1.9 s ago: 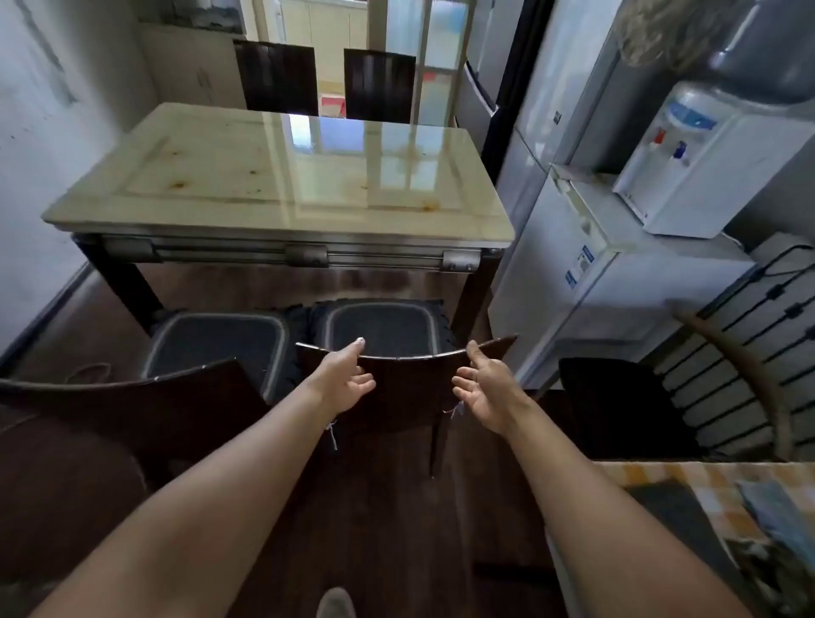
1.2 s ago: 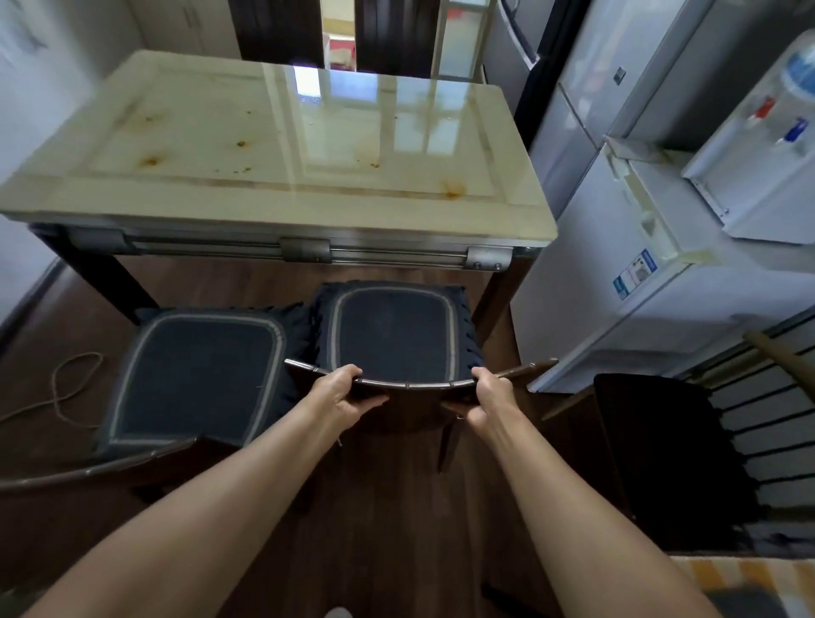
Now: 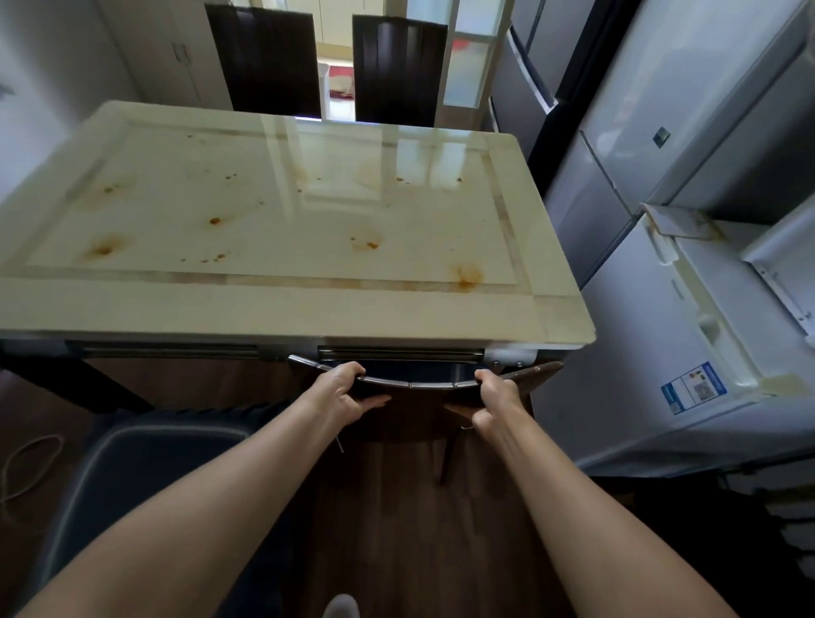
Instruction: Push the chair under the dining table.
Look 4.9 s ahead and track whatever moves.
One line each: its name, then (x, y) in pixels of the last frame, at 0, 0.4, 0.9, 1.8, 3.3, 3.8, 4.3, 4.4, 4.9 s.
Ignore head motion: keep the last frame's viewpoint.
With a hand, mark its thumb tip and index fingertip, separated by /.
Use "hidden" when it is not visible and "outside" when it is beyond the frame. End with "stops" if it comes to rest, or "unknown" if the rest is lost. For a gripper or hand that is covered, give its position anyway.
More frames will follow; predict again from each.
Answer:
dark wooden chair with blue cushion: (418, 408) (418, 382) (419, 367) (403, 369) stops
dark wooden chair with blue cushion: (134, 478) (134, 478) (134, 478) (134, 478) (191, 553) (199, 520) (210, 462) (210, 456) (221, 421)
left hand: (367, 373)/(357, 374) (370, 345)/(365, 342) (372, 326)/(371, 329) (263, 403)/(275, 409) outside outside outside outside outside
right hand: (468, 374)/(468, 373) (465, 348)/(464, 347) (464, 330)/(466, 331) (407, 442)/(426, 433) outside outside (39, 551)/(72, 537) (53, 523)/(86, 514) (93, 405)/(118, 405)

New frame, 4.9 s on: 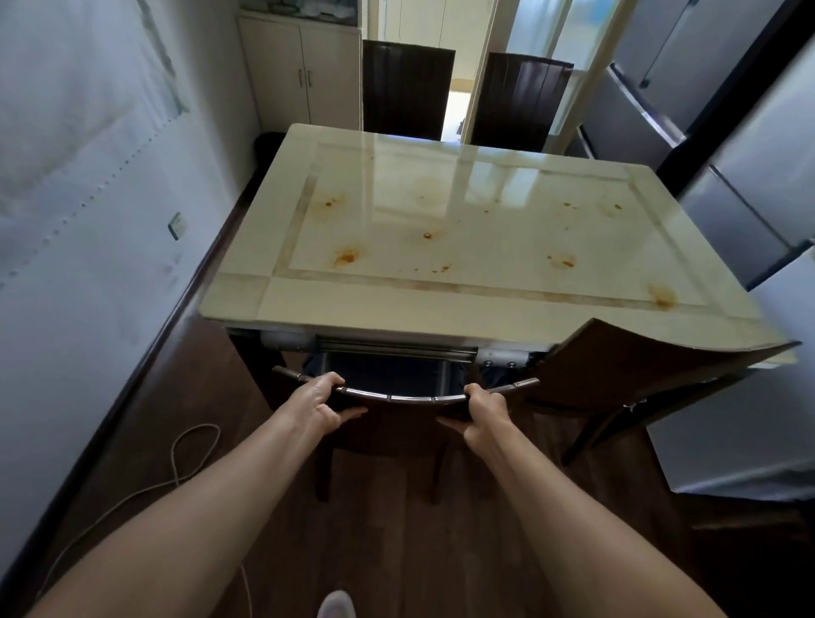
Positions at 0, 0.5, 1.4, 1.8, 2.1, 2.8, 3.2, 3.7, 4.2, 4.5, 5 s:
dark wooden chair with blue cushion: (395, 418) (396, 392) (395, 379) (392, 375) (364, 375) stops
left hand: (350, 384)/(344, 384) (347, 330)/(339, 328) (344, 306)/(336, 307) (324, 299)/(327, 312) (240, 300)/(257, 313) outside/(0, 239) outside outside/(22, 101) (90, 6)/(115, 31) outside/(154, 13) outside/(218, 11)
right hand: (461, 390)/(463, 392) (446, 342)/(449, 341) (438, 319)/(440, 325) (441, 316)/(436, 322) (382, 296)/(387, 307) (115, 201)/(137, 222) (27, 142)/(33, 165) (78, 85)/(89, 115) (153, 15)/(165, 46) (182, 1)/(197, 31) (237, 5)/(238, 21)

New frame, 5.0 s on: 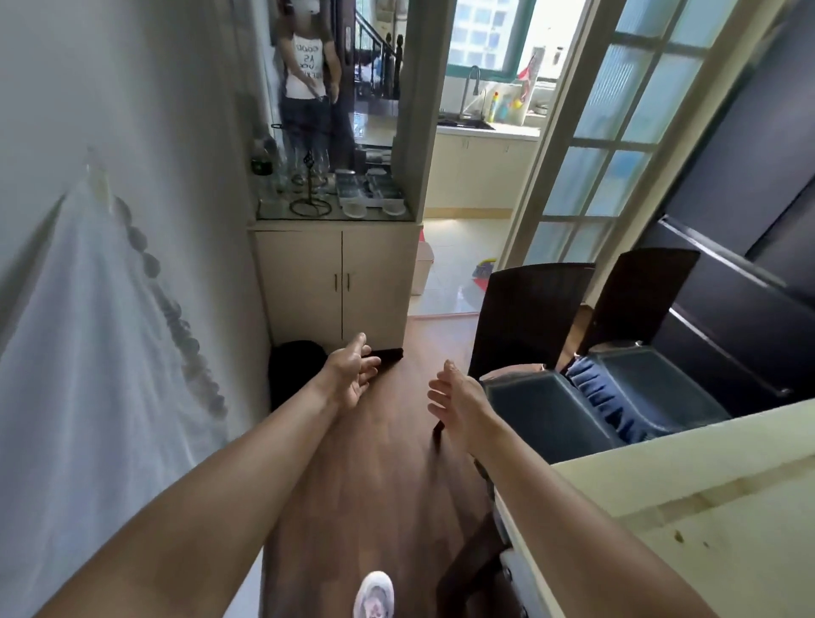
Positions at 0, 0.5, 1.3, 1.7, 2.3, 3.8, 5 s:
dark wooden chair with blue cushion: (528, 357) (528, 357) (528, 357) (528, 357) (526, 344) (584, 417) (598, 451)
left hand: (365, 333)/(372, 348) (413, 247)/(419, 260) (505, 235)/(505, 251) (533, 238)/(530, 250) (555, 267)/(555, 266) (613, 335)/(629, 330) (639, 370)/(655, 369)
right hand: (444, 359)/(432, 372) (470, 269)/(460, 281) (515, 290)/(506, 307) (512, 302)/(501, 314) (493, 306)/(486, 303) (551, 363)/(555, 358) (567, 402)/(570, 395)

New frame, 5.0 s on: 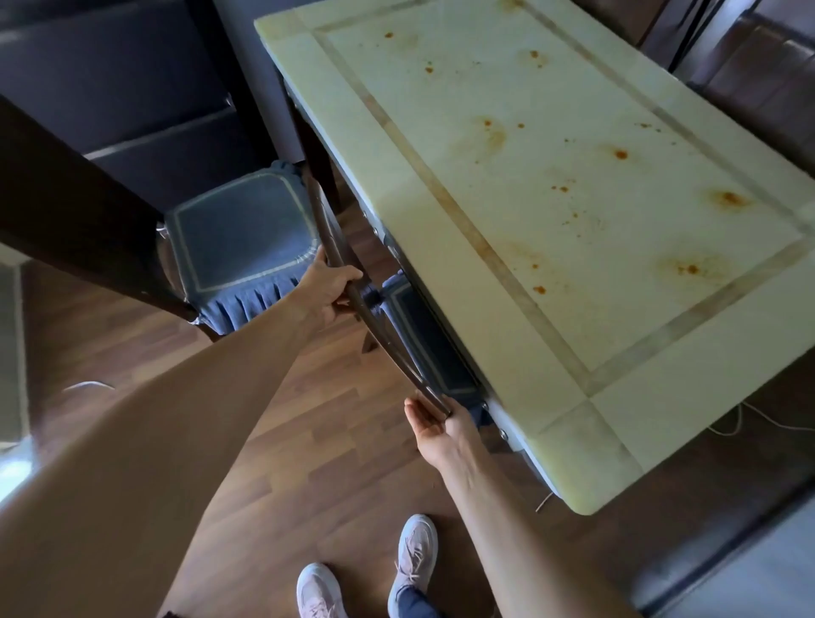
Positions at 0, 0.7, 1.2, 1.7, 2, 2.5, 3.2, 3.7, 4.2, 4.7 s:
dark wooden chair with blue cushion: (388, 325) (425, 332) stops
dark wooden chair with blue cushion: (159, 236) (159, 236) (159, 236) (159, 236) (159, 236) (151, 227) (176, 215) (233, 186) (274, 170) (292, 170)
left hand: (358, 277)/(350, 253) (79, 325)/(86, 343) outside outside outside outside (5, 132)/(7, 104) (107, 99)/(105, 68) (184, 80)/(179, 50) (217, 73)/(214, 46)
right hand: (426, 394)/(419, 390) (273, 428)/(262, 436) outside outside outside (11, 227)/outside (53, 212)/(57, 207) (151, 168)/(147, 159) (233, 141)/(236, 148) (262, 132)/(265, 141)

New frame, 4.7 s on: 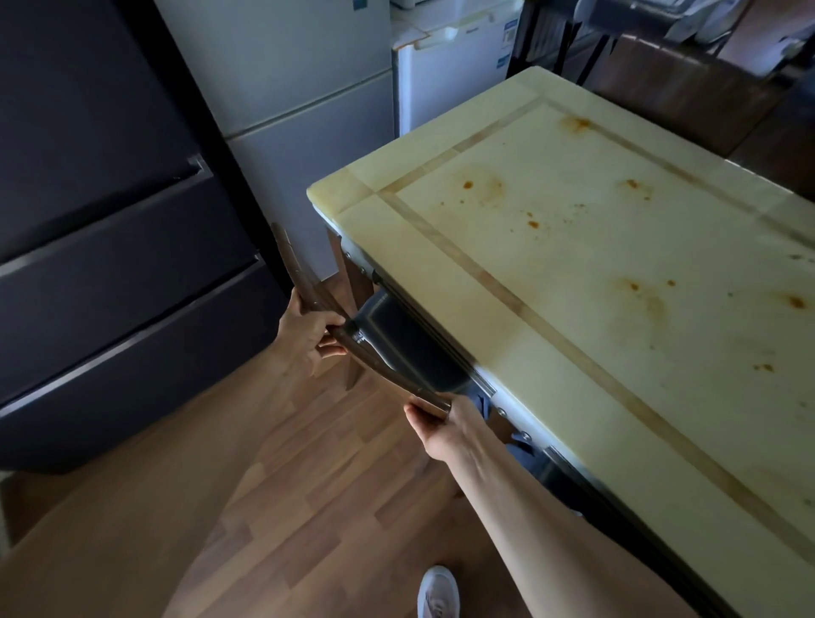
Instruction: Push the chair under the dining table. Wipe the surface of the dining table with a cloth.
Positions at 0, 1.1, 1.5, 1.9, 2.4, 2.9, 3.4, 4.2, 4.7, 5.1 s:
dark wooden chair with blue cushion: (376, 350) (381, 343) (393, 358) (392, 364) (392, 364) (392, 364) hidden hidden hidden hidden
left hand: (344, 327)/(328, 287) (358, 311)/(349, 291) (369, 309)/(358, 293) (535, 414)/(521, 402) outside unknown
right hand: (423, 399)/(414, 395) (440, 387)/(428, 383) (479, 378)/(468, 381) (709, 476)/(666, 503) outside unknown

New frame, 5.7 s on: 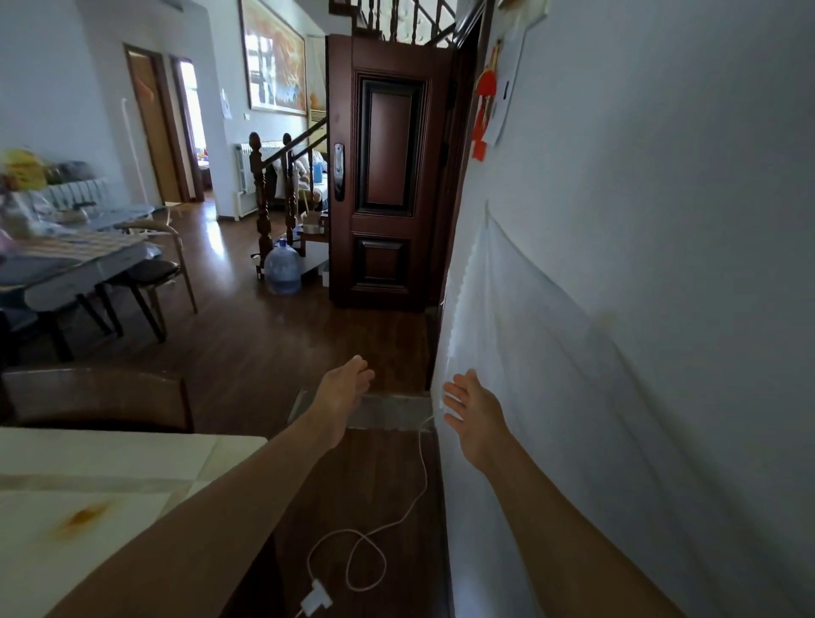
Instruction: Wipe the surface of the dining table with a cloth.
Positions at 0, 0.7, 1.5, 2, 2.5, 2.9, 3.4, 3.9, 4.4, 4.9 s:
left hand: (359, 359)/(365, 364) (356, 278)/(361, 285) (334, 242)/(339, 246) (291, 214)/(297, 217) (242, 211)/(245, 215) (206, 206)/(204, 213) (137, 197)/(137, 203) (67, 198)/(65, 204) (7, 201)/(5, 209) outside
right hand: (466, 372)/(452, 378) (417, 275)/(410, 285) (379, 237)/(373, 247) (326, 210)/(320, 218) (275, 203)/(269, 211) (240, 195)/(234, 204) (166, 188)/(161, 198) (105, 190)/(99, 198) (42, 190)/(37, 197) (4, 217)/(2, 224)

